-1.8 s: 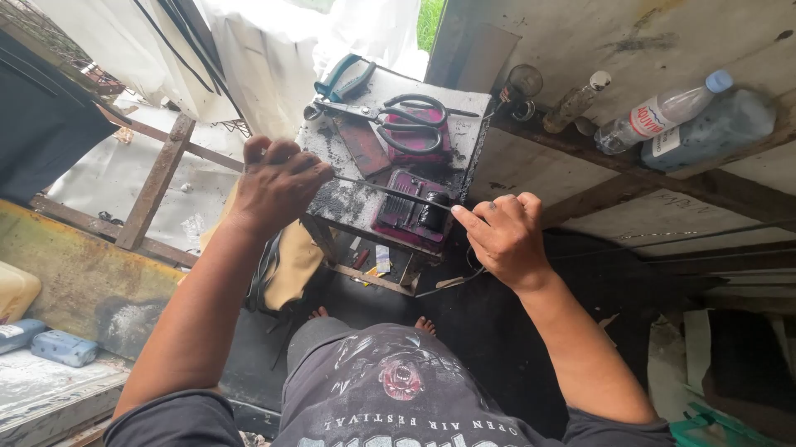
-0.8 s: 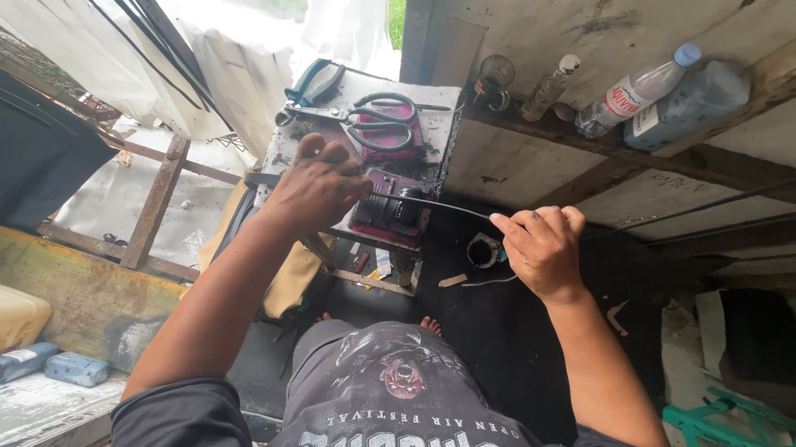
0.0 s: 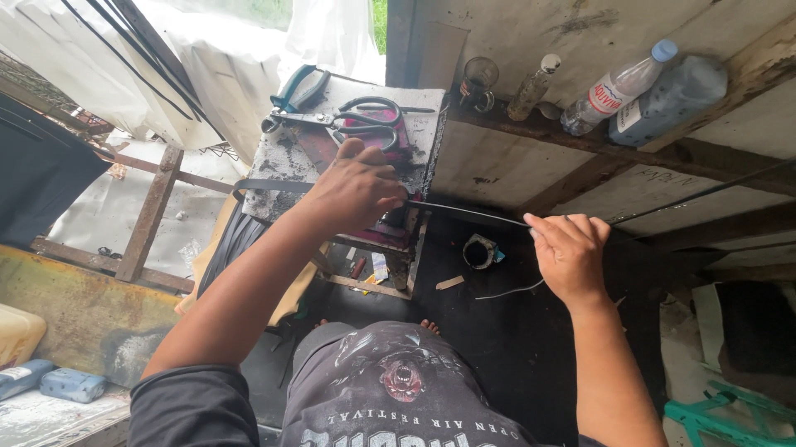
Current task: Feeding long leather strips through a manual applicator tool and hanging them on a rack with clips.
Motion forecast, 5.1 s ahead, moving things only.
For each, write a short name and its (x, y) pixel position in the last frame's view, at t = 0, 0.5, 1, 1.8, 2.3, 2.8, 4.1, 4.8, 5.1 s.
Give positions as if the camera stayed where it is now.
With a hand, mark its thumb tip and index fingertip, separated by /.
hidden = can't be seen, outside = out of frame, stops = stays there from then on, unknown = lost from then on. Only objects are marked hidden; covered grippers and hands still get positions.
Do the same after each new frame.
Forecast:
long black leather strip: (463, 210) (469, 208) (478, 200) (413, 202) (347, 190) (341, 195) (421, 209) (459, 220) (463, 218)
left hand: (398, 204)/(401, 201) (416, 189)/(422, 189) (428, 180)/(433, 179) (352, 192)/(359, 183) (275, 179)/(279, 173) (269, 183)/(273, 180) (349, 197)/(348, 197) (390, 207)/(389, 207) (395, 198)/(399, 196)
right hand: (537, 232)/(527, 222) (538, 245)/(531, 240) (535, 237)/(522, 230) (484, 211)/(471, 205) (437, 208)/(420, 203) (432, 212)/(412, 206) (515, 232)/(497, 230) (541, 242)/(528, 234) (538, 244)/(529, 235)

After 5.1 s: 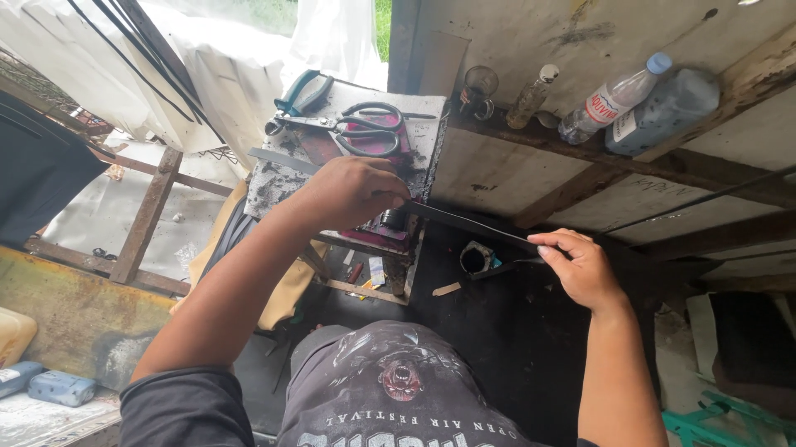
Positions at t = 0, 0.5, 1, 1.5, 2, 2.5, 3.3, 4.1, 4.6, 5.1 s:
long black leather strip: (468, 221) (467, 214) (456, 211) (374, 193) (339, 190) (357, 197) (423, 209) (473, 222) (483, 222) (492, 210)
left hand: (401, 200)/(406, 199) (422, 192)/(427, 188) (425, 197)/(433, 192) (281, 179)/(292, 170) (264, 178)/(265, 177) (283, 181)/(280, 184) (345, 196)/(344, 197) (395, 209)/(394, 207) (421, 186)/(425, 185) (448, 181)/(455, 177)
right hand: (540, 248)/(531, 239) (525, 238)/(507, 239) (493, 227)/(482, 217) (462, 217)/(451, 209) (435, 211)/(414, 204) (451, 214)/(429, 208) (516, 230)/(496, 225) (551, 246)/(541, 234) (555, 250)/(542, 247) (537, 234)/(519, 229)

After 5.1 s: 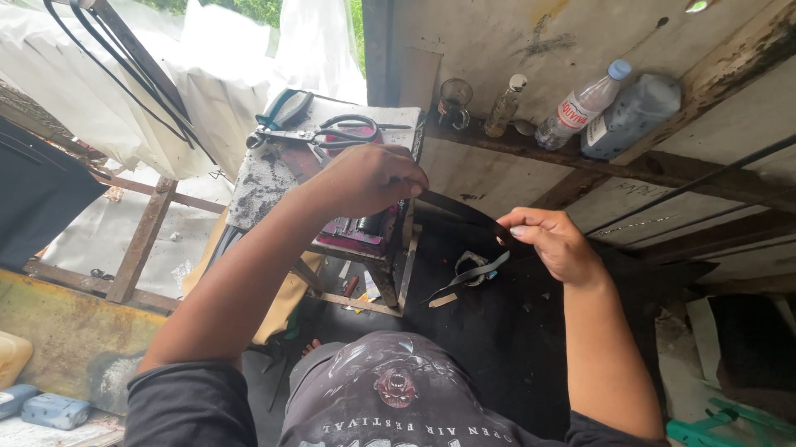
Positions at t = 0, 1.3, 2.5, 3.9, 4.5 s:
long black leather strip: (465, 212) (345, 198) (404, 212) (543, 219) (488, 196)
left hand: (421, 185)/(428, 182) (273, 186)/(272, 190) (331, 202)/(332, 202) (396, 207)/(401, 203) (368, 193)/(369, 202)
right hand: (510, 234)/(494, 231) (434, 216)/(417, 209) (493, 230)/(475, 227) (583, 231)/(572, 228) (527, 206)/(516, 209)

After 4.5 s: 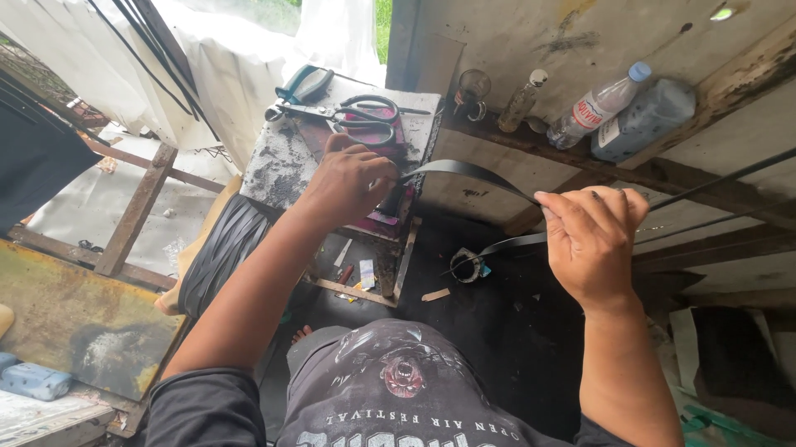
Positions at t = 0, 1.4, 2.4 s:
long black leather strip: (510, 186) (526, 228) (554, 229)
left hand: (388, 176)/(388, 186) (418, 192)/(424, 199) (494, 194)/(504, 192)
right hand: (549, 198)/(539, 200) (595, 247)/(579, 242) (578, 243)/(564, 238)

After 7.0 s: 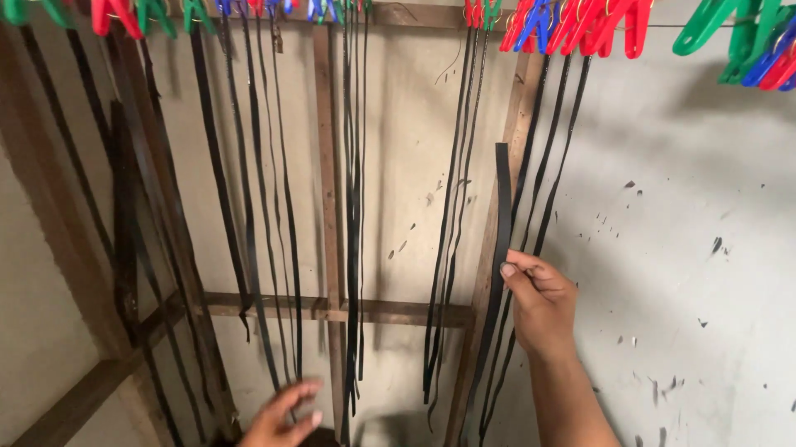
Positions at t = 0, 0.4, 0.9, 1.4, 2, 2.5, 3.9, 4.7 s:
long black leather strip: (498, 279) (515, 256) (520, 248) (522, 237) (527, 215) (523, 205) (516, 192) (480, 198)
red plastic clothespin: (514, 27) (514, 27) (514, 27) (518, 15) (516, 14) (515, 20) outside (503, 14)
left hand: (325, 395)/(330, 365) (447, 177)/(444, 131) (554, 60)/outside (500, 40)/outside (476, 9)/(496, 7) (486, 1)/(501, 8) outside (489, 10)/(510, 4)
right hand: (507, 270)/(510, 253) (526, 243)/(526, 230) (531, 237)/(531, 222) (531, 223)/(531, 208) (541, 179)/(540, 166) (534, 169)/(533, 156) (527, 154)/(524, 141) (495, 199)/(482, 190)

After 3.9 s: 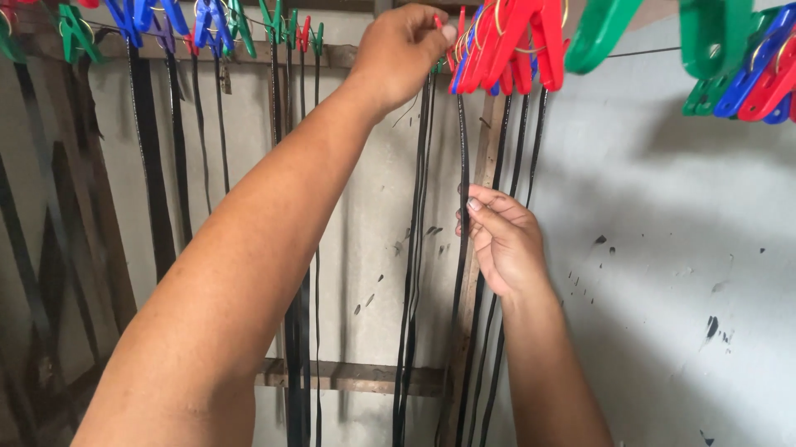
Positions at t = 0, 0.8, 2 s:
long black leather strip: (463, 248) (428, 254) (416, 256)
red plastic clothespin: (444, 37) (438, 56) (430, 51)
left hand: (449, 26)/(454, 31) (421, 52)/(441, 44) (401, 50)/(408, 51)
right hand: (472, 204)/(470, 190) (445, 255)/(431, 244) (436, 271)/(418, 265)

